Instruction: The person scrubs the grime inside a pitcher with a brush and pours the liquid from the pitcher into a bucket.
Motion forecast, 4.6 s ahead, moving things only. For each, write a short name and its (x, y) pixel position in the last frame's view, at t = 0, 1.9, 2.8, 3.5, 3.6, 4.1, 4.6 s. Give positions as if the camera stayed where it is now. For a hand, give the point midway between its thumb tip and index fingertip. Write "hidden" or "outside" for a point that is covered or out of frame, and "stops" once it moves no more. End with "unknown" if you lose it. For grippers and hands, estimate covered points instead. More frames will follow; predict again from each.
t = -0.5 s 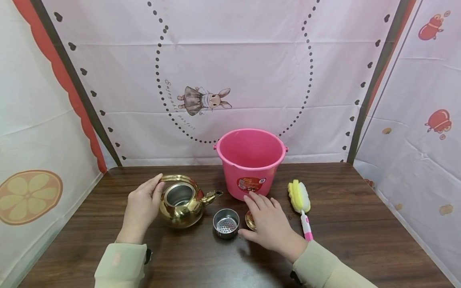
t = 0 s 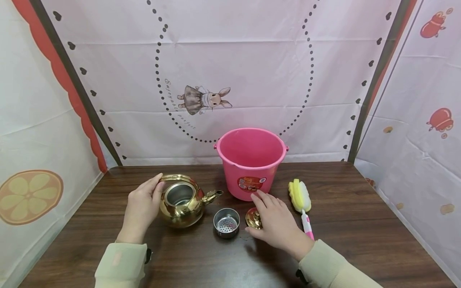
right hand: (239, 210) (260, 211) (268, 212) (277, 213) (279, 213) (286, 217) (296, 229)

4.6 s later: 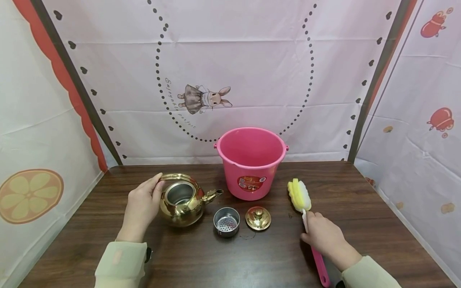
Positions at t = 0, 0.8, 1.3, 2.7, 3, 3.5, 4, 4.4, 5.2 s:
yellow sponge brush with pink and white handle: (305, 221) (306, 220) (305, 217) (313, 196) (315, 193) (316, 190) (312, 185) (304, 184) (290, 184)
right hand: (295, 228) (302, 236) (304, 231) (308, 210) (310, 207) (311, 202) (305, 198) (297, 197) (286, 198)

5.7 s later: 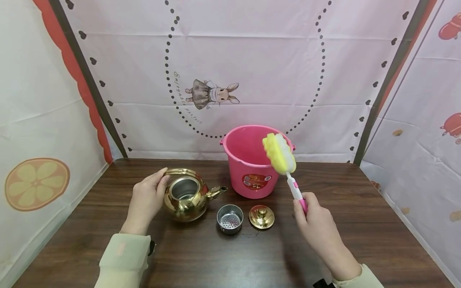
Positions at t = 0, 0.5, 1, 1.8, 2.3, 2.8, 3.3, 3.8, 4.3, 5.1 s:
yellow sponge brush with pink and white handle: (293, 186) (284, 188) (274, 193) (250, 204) (241, 210) (233, 215) (229, 214) (228, 203) (225, 196) (217, 189)
right hand: (287, 201) (281, 205) (272, 210) (250, 221) (242, 227) (238, 231) (235, 227) (236, 212) (242, 203) (234, 192)

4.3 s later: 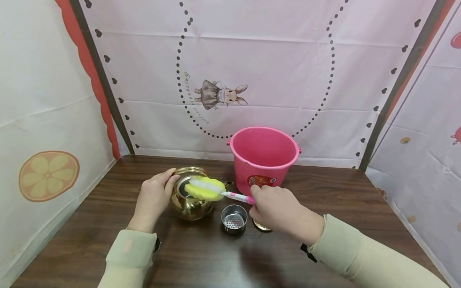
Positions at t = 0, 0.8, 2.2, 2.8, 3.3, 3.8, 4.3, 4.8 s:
yellow sponge brush with pink and white handle: (231, 195) (224, 188) (207, 186) (206, 188) (208, 189) (208, 186) (207, 183) (204, 187)
right hand: (248, 203) (241, 192) (219, 188) (220, 191) (221, 192) (221, 187) (219, 186) (215, 189)

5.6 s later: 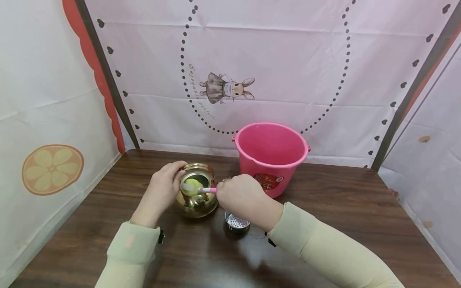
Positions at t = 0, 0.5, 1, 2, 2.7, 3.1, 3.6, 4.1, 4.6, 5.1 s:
right hand: (219, 194) (222, 192) (224, 192) (227, 194) (230, 190) (229, 188) (226, 188) (223, 189) (218, 184) (214, 184)

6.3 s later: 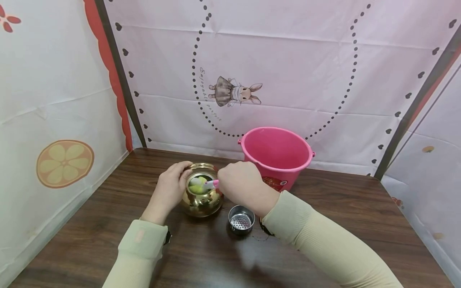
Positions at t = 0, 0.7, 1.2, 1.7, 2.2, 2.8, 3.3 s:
right hand: (215, 188) (214, 187) (214, 187) (217, 188) (222, 188) (228, 186) (227, 185)

